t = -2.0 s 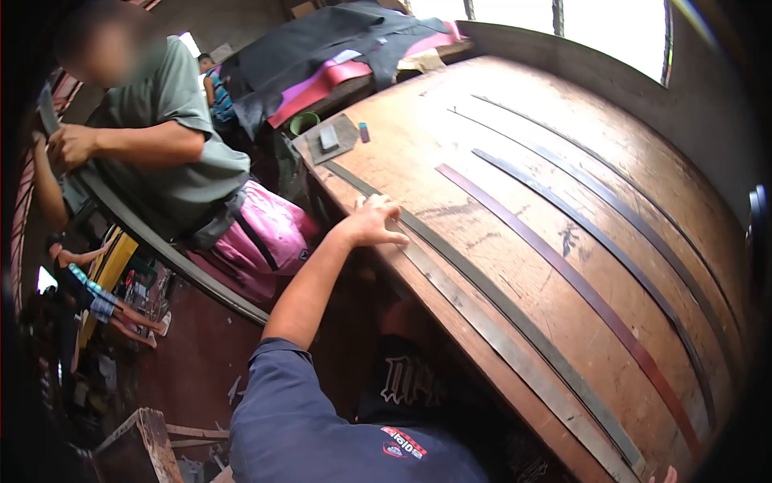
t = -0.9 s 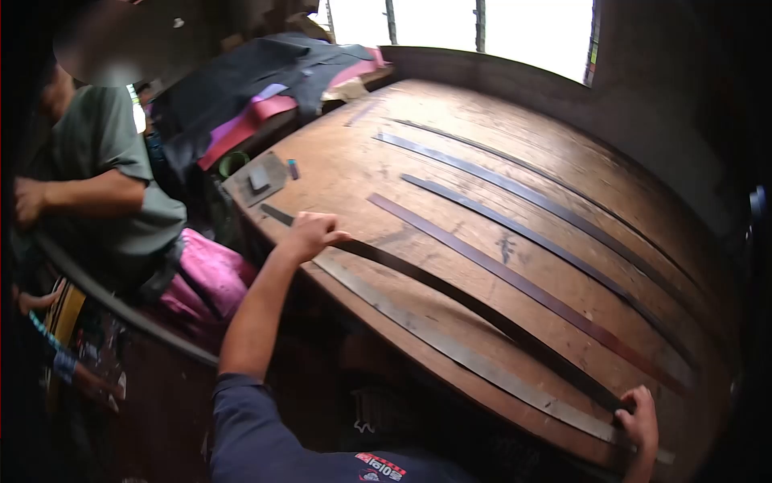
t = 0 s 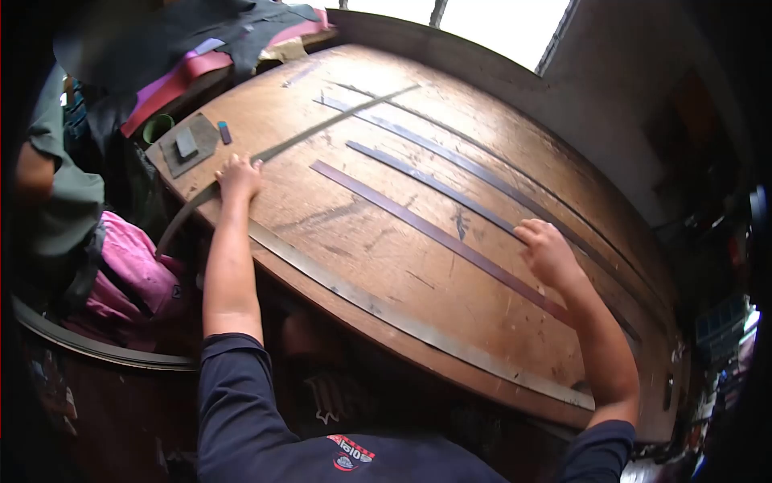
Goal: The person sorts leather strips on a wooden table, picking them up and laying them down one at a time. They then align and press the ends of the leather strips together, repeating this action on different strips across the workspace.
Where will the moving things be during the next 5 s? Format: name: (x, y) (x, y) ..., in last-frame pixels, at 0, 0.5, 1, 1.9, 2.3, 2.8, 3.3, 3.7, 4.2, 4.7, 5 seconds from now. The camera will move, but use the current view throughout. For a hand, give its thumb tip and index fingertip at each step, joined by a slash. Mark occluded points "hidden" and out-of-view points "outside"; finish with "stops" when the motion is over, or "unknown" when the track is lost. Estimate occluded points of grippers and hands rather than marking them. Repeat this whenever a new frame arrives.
olive green leather strip: (296, 139) (346, 127) (346, 127) (346, 127) (346, 127) (346, 127) (346, 127) (346, 127) (346, 127) hidden hidden
dark leather strip with olive back and tapered tip: (489, 215) (517, 239) (531, 255) (546, 261) (538, 235) (525, 286) (552, 246) (532, 251) (536, 302) (572, 299) (554, 270)
dark leather strip with olive back: hidden hidden hidden (559, 276) (528, 254) (529, 267) (536, 258) (528, 233) (526, 217) (530, 210) (530, 210)
left hand: (257, 162)/(244, 155) (364, 172)/(370, 151) (479, 214)/(478, 210) (469, 204)/(475, 211) (411, 184)/(411, 180) (456, 190)/(465, 184) (493, 204)/(489, 203) (477, 188)/(476, 185) (464, 173)/(466, 170) (468, 229)/(469, 218) (444, 206)/(442, 201)
right hand: (520, 247)/(519, 229) (544, 256)/(542, 249) (563, 281)/(569, 269) (643, 309)/(646, 309) (657, 314)/(662, 313) (660, 314)/(660, 308) (669, 340)/(668, 336) (654, 355)/(653, 351) (674, 371)/(677, 363) (721, 358)/(726, 345) (697, 372)/(700, 359)

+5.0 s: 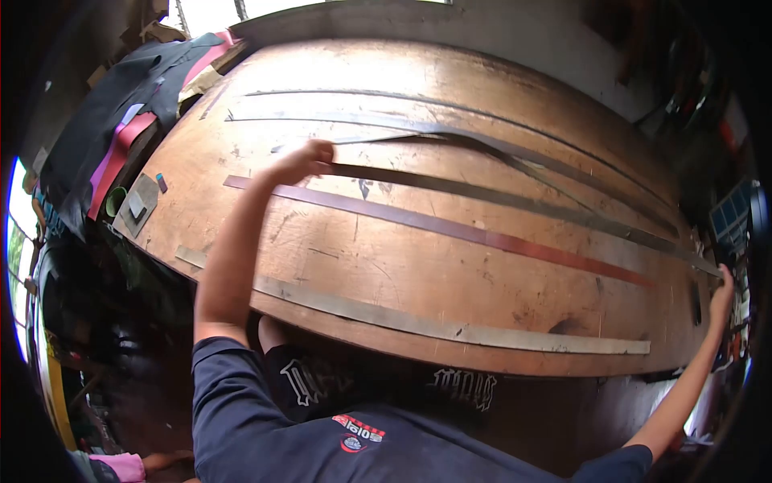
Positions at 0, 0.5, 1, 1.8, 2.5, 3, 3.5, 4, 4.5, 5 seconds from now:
dark leather strip with olive back and tapered tip: (495, 197) (469, 298) (461, 301) (461, 301) (383, 271) (380, 303) (387, 304) stops
pale grey-beige leather strip: (416, 326) (416, 326) (447, 345) (370, 311) (299, 295) stops
left hand: (332, 173)/(328, 168) (255, 246)/(257, 239) (291, 290)/(283, 257) (340, 313)/(317, 276) (190, 258)/(184, 253) (202, 253)/(190, 251) stops
right hand: (721, 279)/(721, 263) (652, 325)/(649, 303) (623, 340)/(635, 327) (337, 260)/(332, 231) (237, 238)/(235, 228) (229, 259)/(227, 251) (229, 262)/(228, 255) stops

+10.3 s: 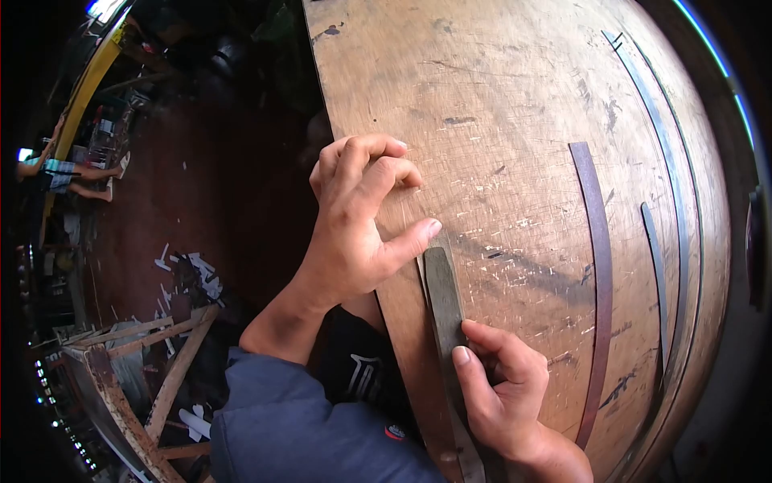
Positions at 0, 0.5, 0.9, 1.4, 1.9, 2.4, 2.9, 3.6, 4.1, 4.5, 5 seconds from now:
dark leather strip with olive back and tapered tip: (486, 453) (489, 456) (490, 457) (487, 465) (486, 474) (484, 458) (480, 469) (480, 462) (483, 461) stops
left hand: (421, 227)/(408, 186) (421, 225)/(408, 186) (427, 227)/(411, 188) (421, 225)/(408, 188) (430, 270)/(452, 254) (436, 328)/(459, 321) (436, 324)/(462, 316) (431, 326)/(464, 323) (436, 352)/(474, 344) (438, 368)/(475, 360) (438, 367)/(472, 359)
right hand: (455, 349)/(466, 327) (454, 348)/(465, 326) (454, 347)/(464, 326) (455, 343)/(464, 325) (464, 342)/(467, 327) (468, 370)/(477, 337) (475, 438)/(483, 406) (478, 430)/(482, 404) stops

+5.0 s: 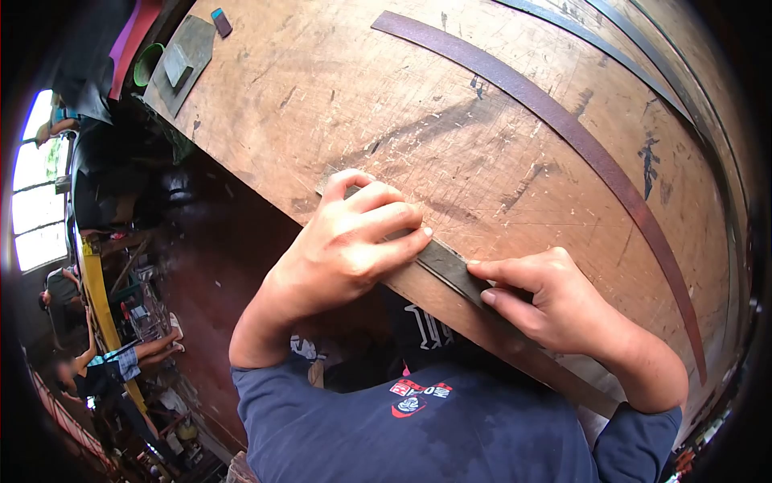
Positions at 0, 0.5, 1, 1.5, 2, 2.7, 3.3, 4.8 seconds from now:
dark leather strip with olive back and tapered tip: (523, 327) (532, 335) (550, 354) (570, 360) (568, 355) (571, 356) (569, 356) (572, 351)
left hand: (403, 264)/(421, 237) (400, 295)/(384, 200) (443, 325)/(444, 246) (445, 323)/(442, 243) (444, 324)/(440, 240) unknown
right hand: (492, 295)/(476, 270) (492, 300)/(477, 275) (515, 336)/(503, 286) (547, 354)/(534, 314) (545, 349)/(534, 315) (546, 345)/(534, 315) (545, 347)/(534, 316) (533, 324)/(520, 273)

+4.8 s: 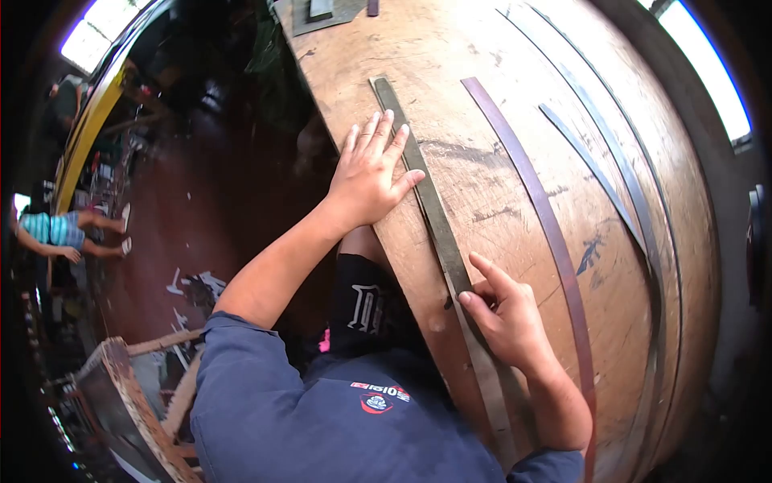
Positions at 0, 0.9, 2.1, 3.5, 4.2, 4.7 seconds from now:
dark leather strip with olive back and tapered tip: (486, 342) (485, 336) (484, 334) (484, 340) (488, 324) (480, 333)

